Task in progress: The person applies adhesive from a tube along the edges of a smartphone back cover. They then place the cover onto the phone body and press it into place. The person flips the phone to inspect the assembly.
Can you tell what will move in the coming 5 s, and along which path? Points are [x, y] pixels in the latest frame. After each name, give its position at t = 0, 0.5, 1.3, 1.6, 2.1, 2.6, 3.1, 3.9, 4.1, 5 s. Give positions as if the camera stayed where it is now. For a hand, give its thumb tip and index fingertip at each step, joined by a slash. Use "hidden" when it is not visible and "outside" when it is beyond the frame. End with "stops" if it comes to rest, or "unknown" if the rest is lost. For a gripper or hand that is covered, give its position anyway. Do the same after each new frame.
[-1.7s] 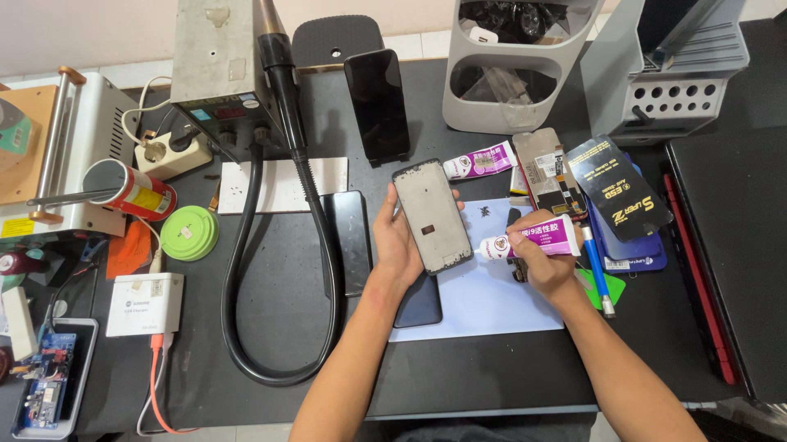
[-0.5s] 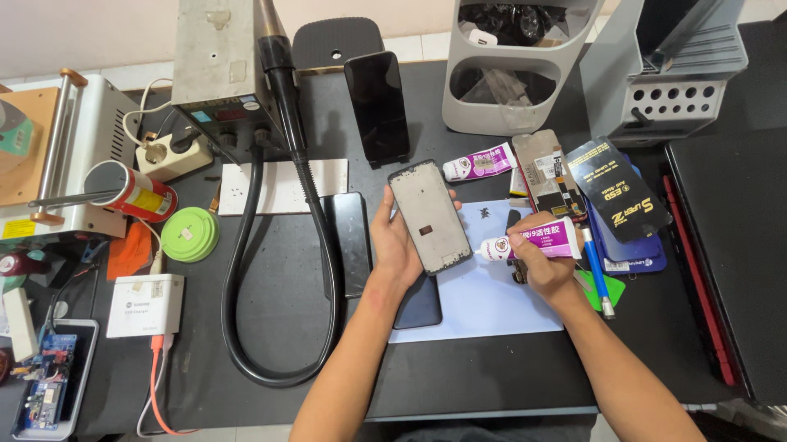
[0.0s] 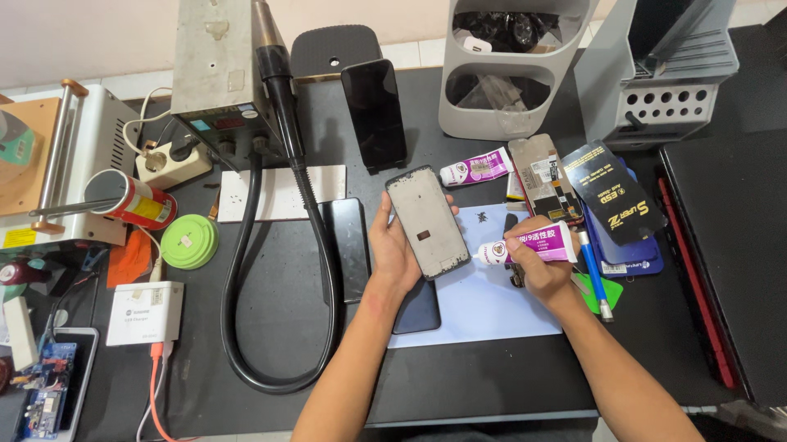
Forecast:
phone frame with gray metal plate: [427, 222] [428, 223] [427, 222] [427, 222] [429, 222] [430, 221] [431, 221] [444, 230] [449, 229] [461, 238]
purple and white glue tube: [526, 247] [528, 248] [526, 249] [523, 250] [523, 249] [522, 250] [552, 227] [568, 185] [546, 196] [511, 217]
left hand: [382, 192]/[438, 184] [383, 193]/[440, 186] [383, 193]/[438, 185] [383, 192]/[440, 185] [384, 191]/[441, 186] [385, 191]/[444, 187] [386, 191]/[441, 184] [410, 199]/[462, 196] [414, 193]/[464, 192] [434, 206]/[466, 203]
right hand: [511, 239]/[510, 235] [513, 239]/[511, 235] [510, 244]/[507, 239] [508, 243]/[504, 239] [511, 245]/[505, 240] [509, 244]/[503, 241] [540, 211]/[536, 216] [578, 185]/[562, 163] [564, 194]/[540, 174] [515, 222]/[506, 195]

